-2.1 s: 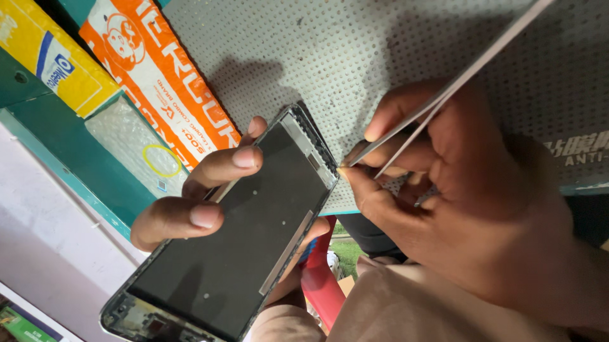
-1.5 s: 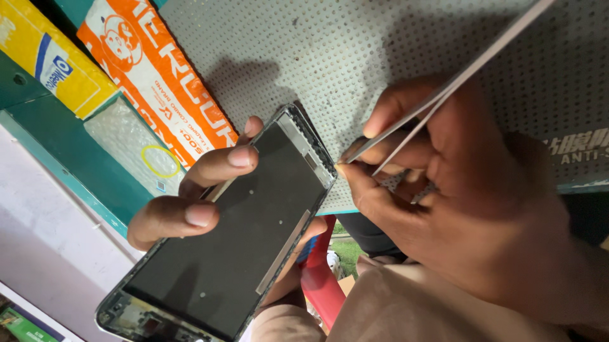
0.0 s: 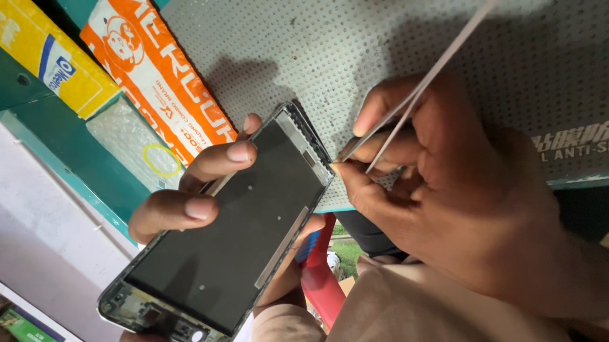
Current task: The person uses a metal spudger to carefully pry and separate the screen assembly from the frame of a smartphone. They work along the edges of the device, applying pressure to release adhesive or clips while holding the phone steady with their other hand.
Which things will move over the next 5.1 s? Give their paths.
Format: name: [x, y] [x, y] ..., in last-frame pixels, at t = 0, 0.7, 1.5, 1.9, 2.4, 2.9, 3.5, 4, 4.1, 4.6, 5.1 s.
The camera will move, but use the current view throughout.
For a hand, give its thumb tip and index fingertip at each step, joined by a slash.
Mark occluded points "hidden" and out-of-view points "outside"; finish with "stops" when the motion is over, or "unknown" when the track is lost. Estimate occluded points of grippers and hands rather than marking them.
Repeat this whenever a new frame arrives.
metal tweezers: [425, 81] [421, 80] [423, 79] [431, 75] [428, 80] [427, 81] [434, 78] [452, 79] [451, 79] stops
left hand: [256, 252]/[211, 210] [287, 258]/[219, 206] [262, 278]/[224, 194] [144, 333]/[200, 211] [179, 309]/[210, 206] [160, 330]/[205, 211] [207, 294]/[209, 208] [170, 329]/[214, 202] [164, 337]/[214, 202] [173, 327]/[220, 213] [162, 338]/[213, 211]
right hand: [345, 179]/[376, 123] [345, 178]/[369, 129] [346, 182]/[373, 128] [349, 180]/[382, 120] [347, 177]/[374, 119] [344, 177]/[370, 123] [345, 178]/[377, 125] [348, 172]/[388, 120] stops

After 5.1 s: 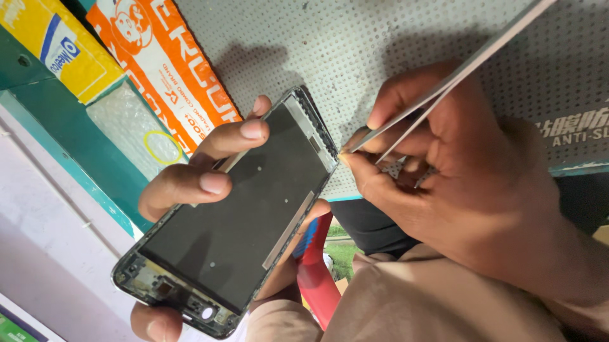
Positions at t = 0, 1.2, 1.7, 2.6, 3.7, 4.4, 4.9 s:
metal tweezers: [457, 77] [445, 74] [435, 73] [435, 72] [435, 69] [419, 63] [427, 64]
left hand: [172, 324]/[228, 198] [160, 323]/[228, 210] [166, 324]/[229, 199] [169, 318]/[227, 196] [167, 320]/[227, 195] [160, 318]/[224, 194] [163, 319]/[221, 189]
right hand: [355, 164]/[396, 114] [358, 165]/[394, 109] [357, 168]/[390, 111] [353, 166]/[386, 115] [354, 161]/[395, 104] [350, 164]/[382, 107] [351, 165]/[383, 107]

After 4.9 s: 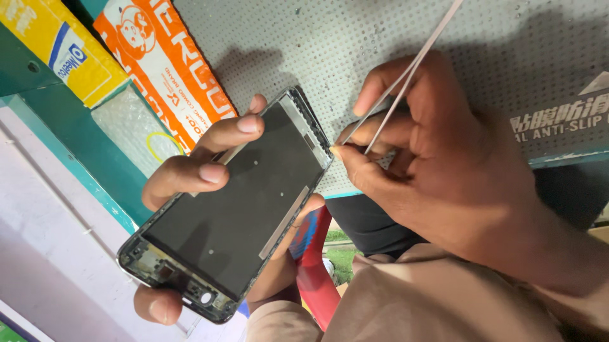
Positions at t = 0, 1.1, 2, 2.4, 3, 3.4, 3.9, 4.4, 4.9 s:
left hand: [164, 307]/[222, 183] [173, 301]/[218, 177] [173, 307]/[224, 189] [172, 306]/[222, 181] [176, 303]/[229, 188] stops

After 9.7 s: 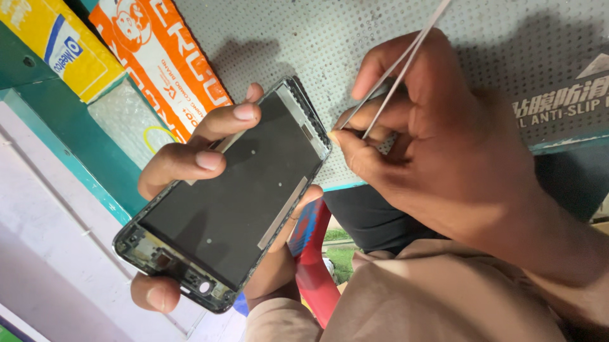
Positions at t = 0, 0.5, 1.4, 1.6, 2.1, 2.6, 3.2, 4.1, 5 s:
left hand: [167, 293]/[221, 174] [167, 292]/[219, 171] [168, 288]/[215, 169] [170, 282]/[217, 170] [168, 289]/[217, 172] [175, 279]/[221, 174] [173, 281]/[213, 171] [173, 280]/[222, 172] [166, 282]/[211, 172]

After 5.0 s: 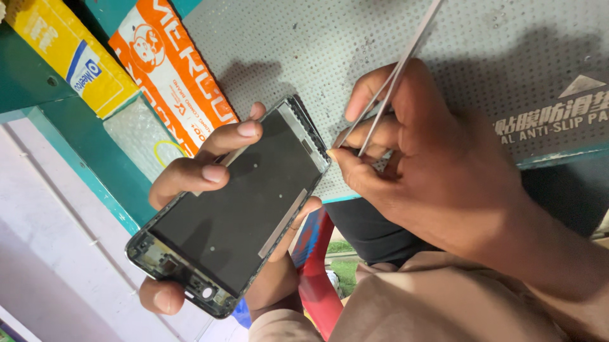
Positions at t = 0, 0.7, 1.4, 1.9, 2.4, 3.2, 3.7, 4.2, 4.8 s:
opened smartphone frame: [229, 205] [233, 204] [238, 218] [234, 242] [244, 253] [226, 258] [233, 255] [237, 238] [237, 240]
metal tweezers: [394, 75] [413, 68] [394, 73] stops
left hand: [175, 288]/[221, 184] [172, 291]/[220, 178] [259, 268]/[232, 179] [164, 317]/[204, 213] [142, 299]/[222, 211] [239, 328]/[211, 198] [307, 291]/[216, 199] [120, 303]/[196, 221] [113, 307]/[193, 216]
right hand: [342, 160]/[372, 110] [348, 151]/[375, 98] [413, 112]/[412, 73] [360, 198]/[353, 202] [364, 226]/[365, 221] [392, 184]/[381, 166] [377, 190]/[361, 208] [373, 200]/[370, 215] [344, 221]/[372, 227]

